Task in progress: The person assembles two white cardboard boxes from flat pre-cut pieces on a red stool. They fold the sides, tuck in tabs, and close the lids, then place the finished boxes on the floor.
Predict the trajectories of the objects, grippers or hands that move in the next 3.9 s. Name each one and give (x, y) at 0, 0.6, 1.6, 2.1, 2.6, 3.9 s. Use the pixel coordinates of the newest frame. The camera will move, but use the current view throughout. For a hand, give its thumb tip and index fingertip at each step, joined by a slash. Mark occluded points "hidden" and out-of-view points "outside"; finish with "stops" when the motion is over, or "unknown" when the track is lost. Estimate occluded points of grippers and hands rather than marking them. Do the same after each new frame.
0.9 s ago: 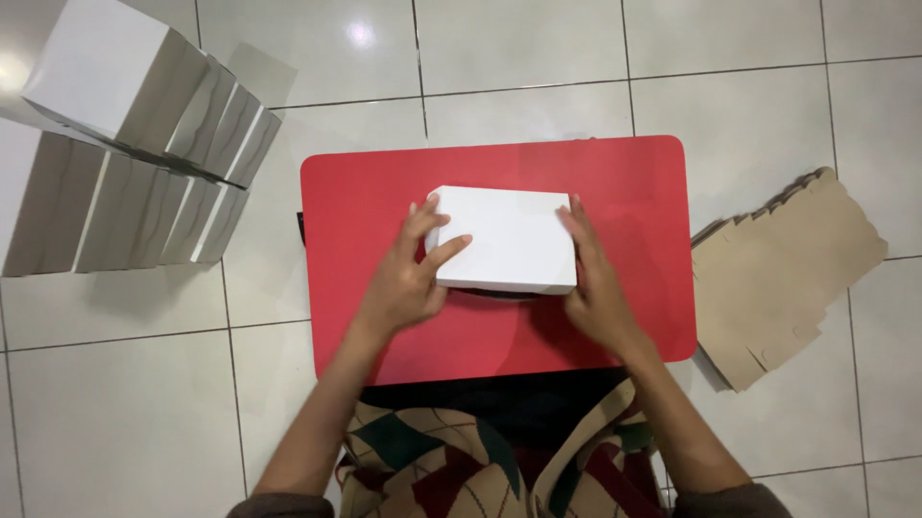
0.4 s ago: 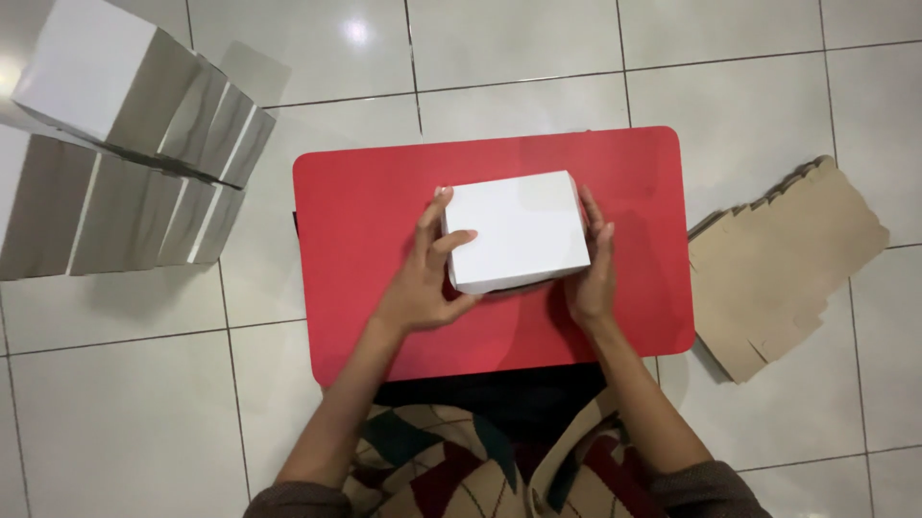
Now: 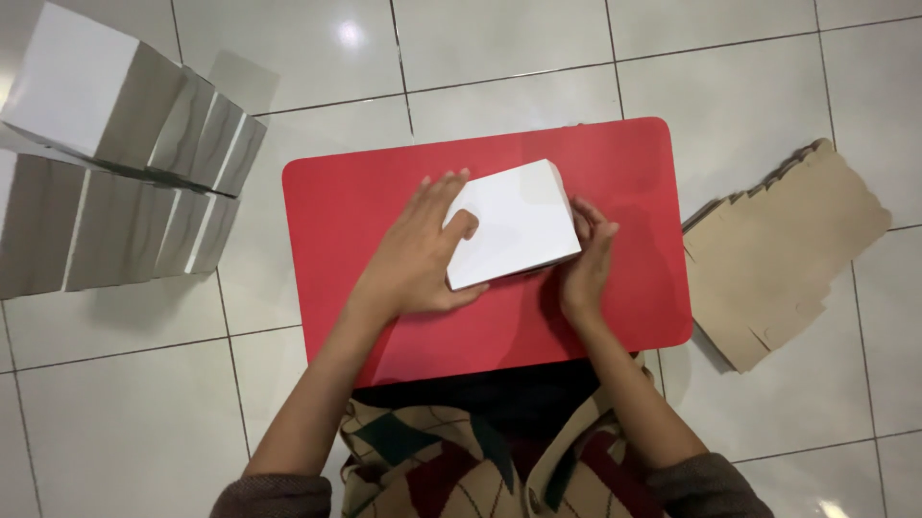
white cardboard box: (511, 224) (512, 222) (504, 222) (493, 222) (485, 188) (304, 29)
left hand: (484, 297)/(471, 232) (486, 297)/(518, 222) (504, 293)/(510, 225) (499, 259)/(465, 197) (486, 253)/(398, 178) (274, 128)/(222, 78)
right hand: (624, 232)/(581, 202) (573, 254)/(571, 229) (592, 242)/(603, 197) (545, 221)/(550, 179) (547, 181)/(548, 145) outside/(360, 6)

